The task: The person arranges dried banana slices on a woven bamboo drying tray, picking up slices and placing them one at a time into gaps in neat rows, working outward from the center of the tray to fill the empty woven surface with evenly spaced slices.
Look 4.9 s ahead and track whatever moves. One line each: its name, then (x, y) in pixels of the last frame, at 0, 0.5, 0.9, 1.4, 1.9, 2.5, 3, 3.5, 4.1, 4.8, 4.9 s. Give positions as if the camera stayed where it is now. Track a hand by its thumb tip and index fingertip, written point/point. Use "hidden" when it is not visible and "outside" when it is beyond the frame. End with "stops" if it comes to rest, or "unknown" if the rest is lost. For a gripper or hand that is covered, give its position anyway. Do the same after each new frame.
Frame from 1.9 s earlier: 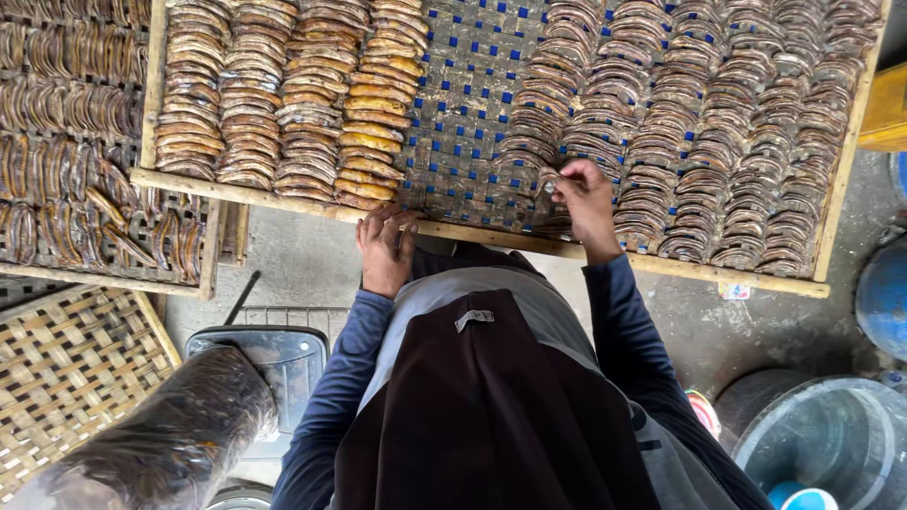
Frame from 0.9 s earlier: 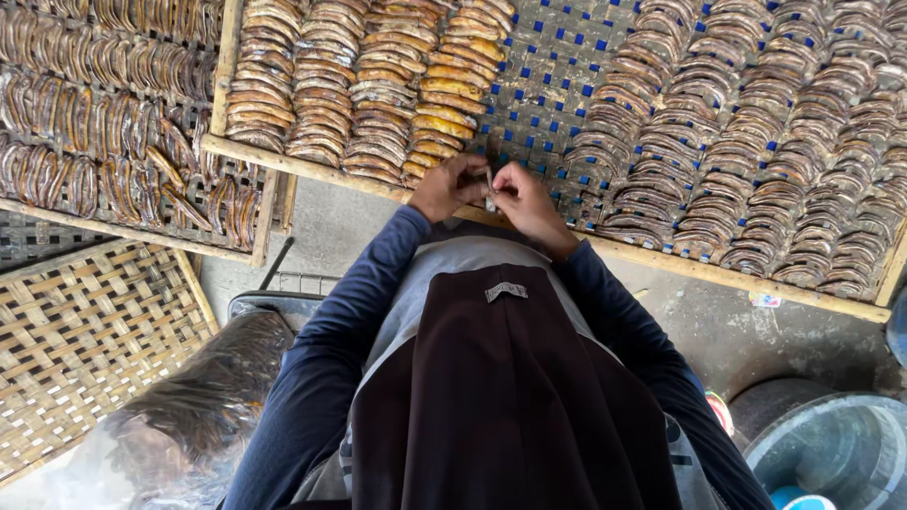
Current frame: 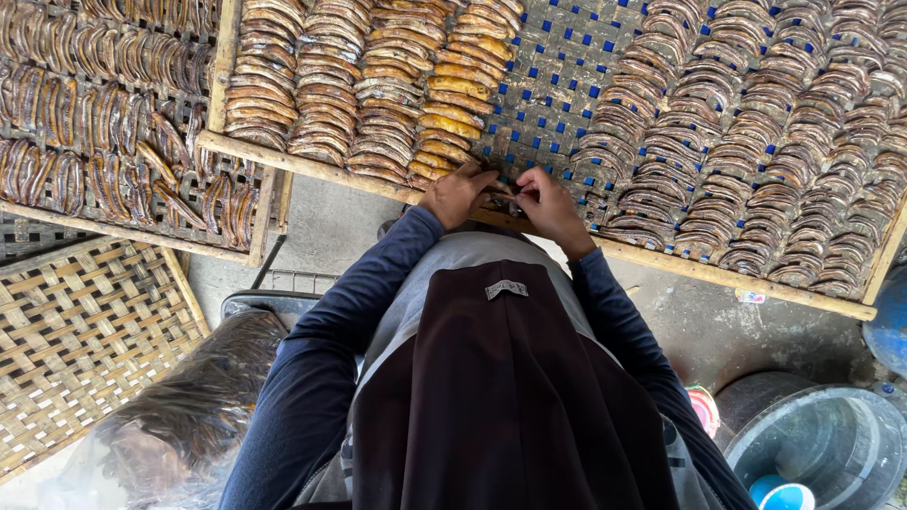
pale brown dried banana slice: hidden hidden hidden hidden hidden (615, 140) (615, 140) (614, 133) (563, 150) (499, 163) (502, 163)
left hand: (484, 198)/(495, 172) (483, 200)/(493, 177) (480, 189)/(484, 180) (488, 195)/(500, 186) (487, 197)/(499, 189) (491, 196)/(496, 185) (494, 177)/(496, 169) (472, 150)/(473, 142) (457, 147)/(458, 139) (476, 183)/(484, 159) (479, 179)/(485, 158)
right hand: (516, 196)/(521, 182) (511, 194)/(518, 186) (522, 188)/(526, 181) (519, 218)/(526, 212) (516, 214)/(516, 209) (573, 171)/(572, 162) (571, 154)/(596, 131) (576, 152)/(590, 145) (568, 161)/(570, 158) (515, 175)/(520, 169) (523, 171)/(526, 167)

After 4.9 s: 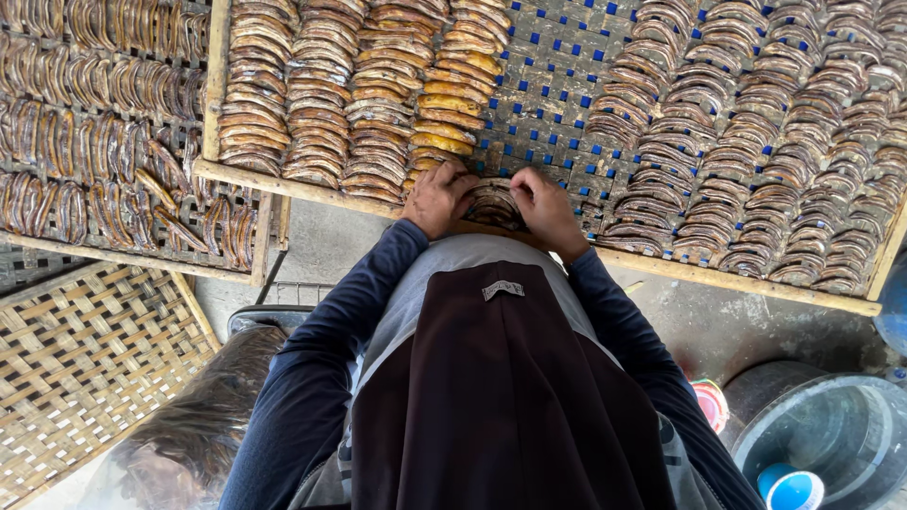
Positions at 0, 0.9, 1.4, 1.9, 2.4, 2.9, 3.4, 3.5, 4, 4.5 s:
brown dried banana slice: hidden (616, 124) (627, 111) (626, 115) (630, 131) (493, 158) (499, 159) stops
golden brown dried banana slice: hidden hidden hidden hidden hidden hidden hidden (624, 106) (634, 79) (628, 83)
left hand: (472, 199)/(476, 179) (474, 184)/(476, 170) (465, 177)/(470, 166) (465, 179)/(470, 168) (454, 176)/(458, 166) (471, 174)/(474, 154) (486, 176)/(487, 164) (485, 176)/(487, 165) (481, 178)/(483, 166) (476, 179)/(477, 167)
right hand: (515, 190)/(518, 186) (577, 143)/(588, 127) (598, 130)/(614, 119) (595, 137)/(611, 131) (620, 125)/(626, 123) (502, 169)/(510, 152) (516, 169)/(517, 158) (530, 156)/(529, 149) (587, 90)/(614, 74) (614, 95)/(613, 85)

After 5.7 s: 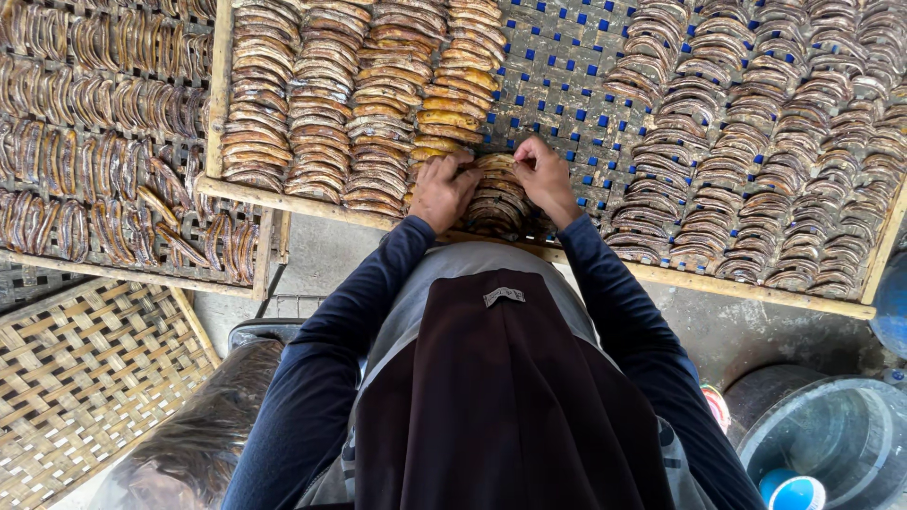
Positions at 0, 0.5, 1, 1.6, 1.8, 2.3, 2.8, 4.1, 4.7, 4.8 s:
golden brown dried banana slice: hidden hidden (634, 88) (650, 62) (643, 64) (646, 78) (540, 117) (523, 136) stops
curved pale dried banana slice: hidden hidden hidden hidden hidden hidden hidden (646, 69) (662, 25) (662, 27)
left hand: (472, 183)/(476, 171) (481, 177)/(485, 163) (480, 171)/(485, 157) (471, 184)/(475, 171) (467, 183)/(471, 170) (466, 178)/(471, 166) (460, 172)/(466, 158) (495, 153)/(494, 135) (476, 167)/(475, 151) (478, 171)/(476, 154)
right hand: (515, 163)/(521, 157) (528, 160)/(526, 154) (601, 102)/(607, 92) (610, 73)/(630, 67) (614, 82)/(619, 64) (633, 76)/(638, 73) (549, 116)/(554, 111) (599, 81)/(601, 73) (622, 42)/(644, 28) (623, 46)/(641, 31)

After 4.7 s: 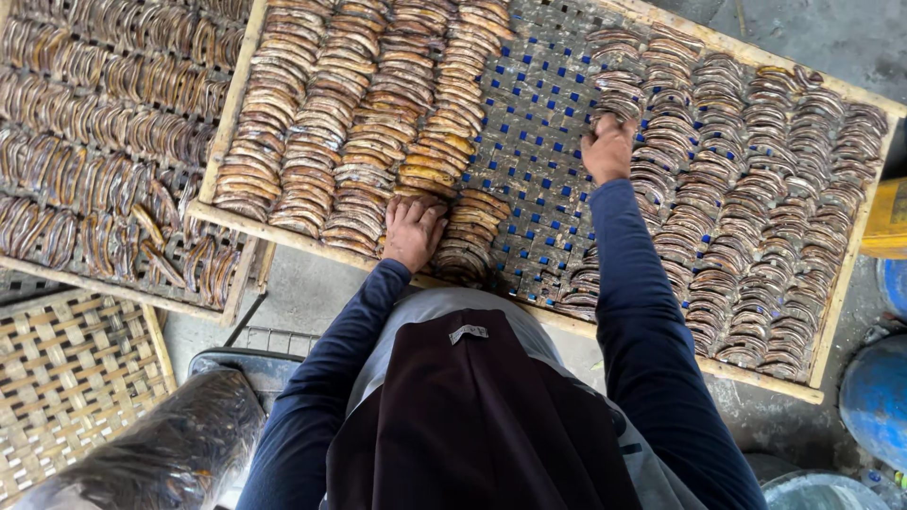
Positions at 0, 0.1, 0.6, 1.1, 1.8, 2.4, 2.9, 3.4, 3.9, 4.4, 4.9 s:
curved pale dried banana slice: (614, 119) (614, 121) (620, 137) (477, 174) (483, 179) (485, 180) (490, 175) (490, 175) (490, 175) hidden hidden
thin dried banana slice: hidden hidden hidden hidden hidden hidden (612, 120) (618, 94) (626, 107) (488, 159) (497, 166)
left hand: (441, 221)/(442, 207) (443, 224)/(443, 209) (449, 226)/(449, 213) (452, 213)/(454, 197) (467, 199)/(465, 188) (455, 190)/(469, 181) (461, 188)/(467, 180) (442, 204)/(449, 191) (446, 219)/(451, 206) (475, 205)/(474, 184) (484, 174)/(484, 151)
right hand: (581, 129)/(599, 120) (582, 133)/(597, 122) (617, 135)/(624, 130) (485, 176)/(494, 167) (503, 187)/(499, 177) (501, 197)/(499, 183) (565, 140)/(564, 130) (584, 100)/(606, 95) (621, 103)/(622, 99) (500, 161)/(504, 156) (508, 171)/(511, 160)

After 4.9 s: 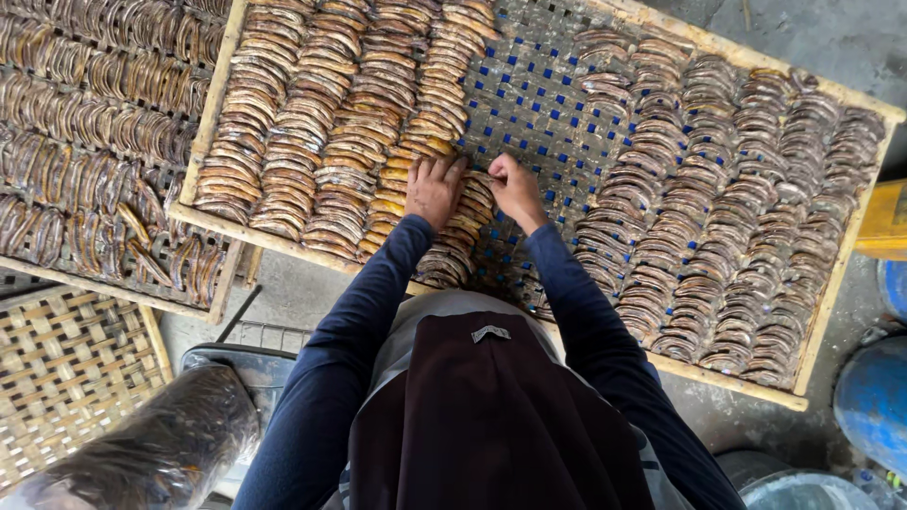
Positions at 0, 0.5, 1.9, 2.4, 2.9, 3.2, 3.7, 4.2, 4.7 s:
tan dried banana slice: hidden (604, 97) (609, 79) (526, 102) (476, 143) (475, 142) (481, 141) stops
left hand: (464, 184)/(464, 160) (467, 164)/(468, 154) (420, 206)/(425, 196) (436, 198)/(440, 188) (462, 179)/(461, 159) (463, 175)/(460, 153) (474, 176)/(471, 149) (479, 163)/(471, 134) (462, 160)/(458, 134)
right hand: (490, 179)/(493, 169) (492, 176)/(496, 165) (588, 87)/(604, 73) (540, 115)/(541, 111) (494, 160)/(495, 152) (493, 158)/(492, 149) (504, 150)/(499, 141) (499, 146)/(496, 141) (563, 67)/(572, 42)

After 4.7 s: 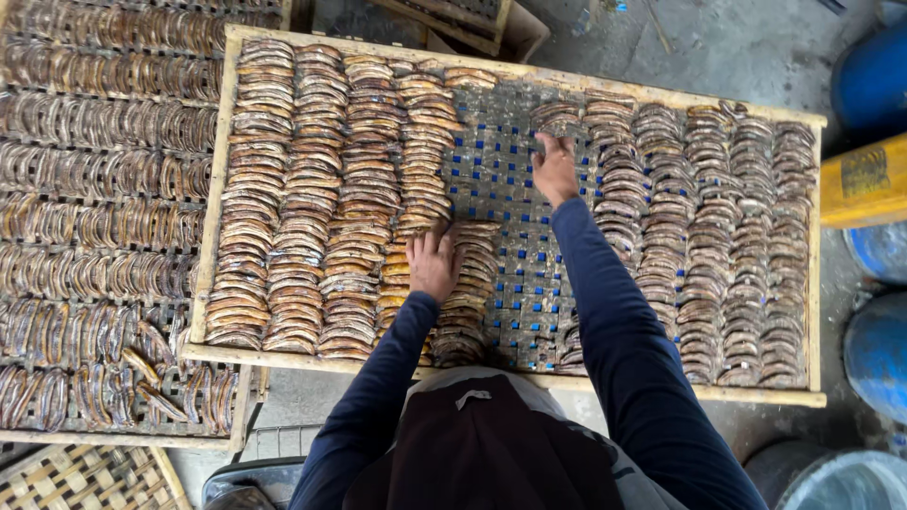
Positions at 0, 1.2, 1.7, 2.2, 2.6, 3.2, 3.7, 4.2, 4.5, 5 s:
long curved dried banana slice: (556, 112) (570, 106) (449, 196) (472, 206) (480, 210) stops
left hand: (461, 250)/(452, 227) (461, 268)/(460, 253) (458, 245)/(454, 231) (470, 231)/(463, 214) (468, 230)/(464, 215) (478, 281)/(477, 272) (492, 300)/(496, 294) (481, 302)/(484, 295) (481, 301)/(486, 293) (476, 297)/(479, 290)
right hand: (533, 149)/(537, 127) (557, 108)/(558, 104) (473, 199)/(471, 196) (500, 210)/(494, 204) (506, 215)/(499, 209) (607, 337)/(610, 321) (554, 370)/(572, 341) (555, 376)/(571, 350) (553, 371)/(565, 346) (560, 366)/(569, 346)

